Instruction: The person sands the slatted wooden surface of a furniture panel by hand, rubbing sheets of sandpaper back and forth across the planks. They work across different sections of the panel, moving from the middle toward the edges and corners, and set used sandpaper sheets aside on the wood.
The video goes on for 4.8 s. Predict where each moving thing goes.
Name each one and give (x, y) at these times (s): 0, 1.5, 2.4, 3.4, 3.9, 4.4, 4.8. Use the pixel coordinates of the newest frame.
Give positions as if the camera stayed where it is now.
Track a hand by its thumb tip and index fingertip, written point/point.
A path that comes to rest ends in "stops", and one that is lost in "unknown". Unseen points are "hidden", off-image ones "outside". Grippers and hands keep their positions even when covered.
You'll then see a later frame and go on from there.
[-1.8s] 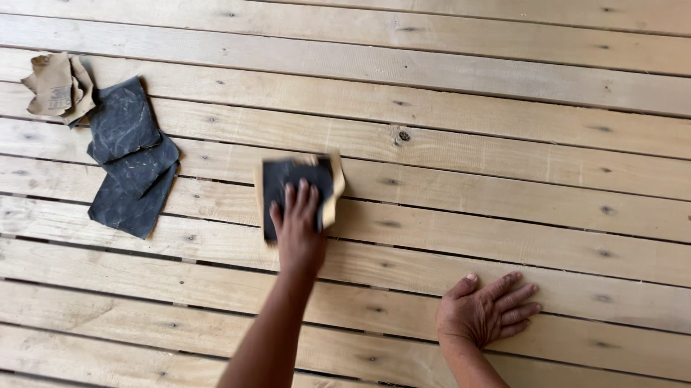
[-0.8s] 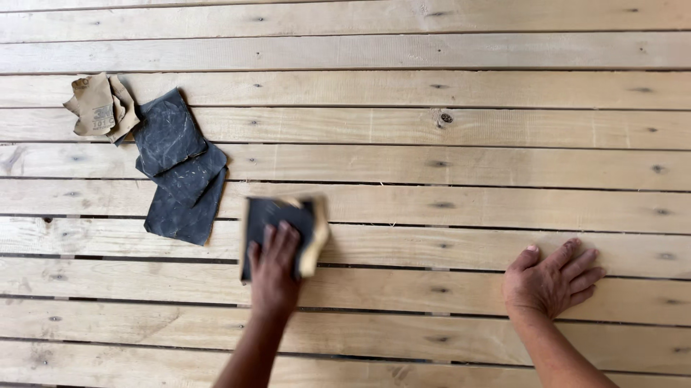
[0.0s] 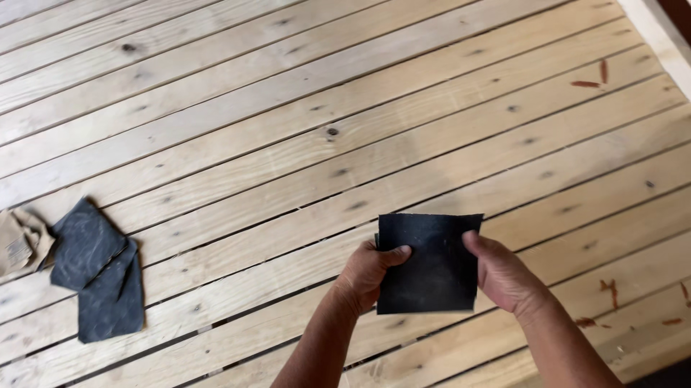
black and yellow sandpaper stack: (429, 263) (624, 263) (628, 355) (628, 355) (653, 346) (637, 360) (683, 339)
left hand: (405, 243)/(413, 245) (449, 211)/(443, 178) (509, 227)/(492, 192) (592, 255)/(580, 213) (583, 255)/(572, 212) (575, 254)/(568, 211) (573, 253)/(567, 211)
right hand: (475, 233)/(450, 230) (579, 274)/(584, 241) (602, 364)/(600, 329) (605, 359)/(624, 332) (619, 336)/(668, 330) (631, 362)/(653, 355) (671, 336)/(628, 327)

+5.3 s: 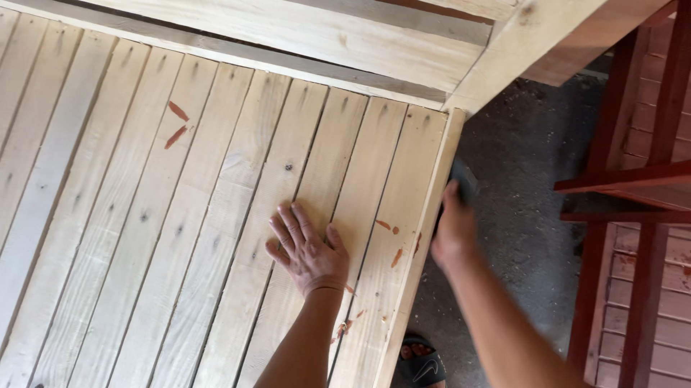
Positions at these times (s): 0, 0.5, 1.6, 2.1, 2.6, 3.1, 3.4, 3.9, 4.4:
black and yellow sandpaper stack: (460, 192) (444, 222) (451, 203) (458, 162) (459, 173) (446, 154) (427, 236) (432, 289) (426, 317)
left hand: (330, 226)/(292, 204) (397, 204)/(365, 163) (420, 184)/(393, 144) (422, 183)/(396, 144) (420, 185)/(393, 146) (411, 182)/(392, 145) (410, 171)/(396, 136) (380, 172)/(392, 145) (352, 211)/(346, 181)
right hand: (449, 192)/(427, 193) (436, 220)/(418, 216) (446, 178)/(427, 176) (437, 145)/(423, 151) (453, 160)/(436, 163) (431, 180)/(441, 154) (421, 232)/(429, 200) (413, 305)/(386, 274) (395, 314)/(389, 276)

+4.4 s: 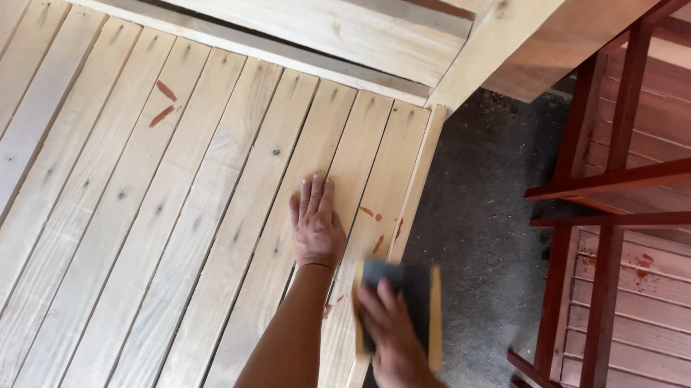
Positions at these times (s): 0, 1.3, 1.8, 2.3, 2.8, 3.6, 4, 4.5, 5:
black and yellow sandpaper stack: (399, 310) (388, 305) (376, 307) (389, 300) (407, 270) (448, 165) (421, 172) (436, 196) (402, 296)
left hand: (332, 206)/(329, 177) (372, 248)/(366, 211) (347, 212)/(337, 181) (351, 223)/(338, 188) (354, 229)/(340, 193) (356, 235)/(343, 197) (358, 234)/(345, 196) (361, 227)/(347, 192) (337, 230)/(336, 199)
right hand: (369, 308)/(365, 270) (381, 297)/(398, 267) (354, 320)/(355, 286) (392, 284)/(384, 268) (408, 250)/(384, 245) (440, 163)/(413, 171) (394, 197)/(403, 169) (397, 210)/(398, 179) (368, 310)/(366, 271)

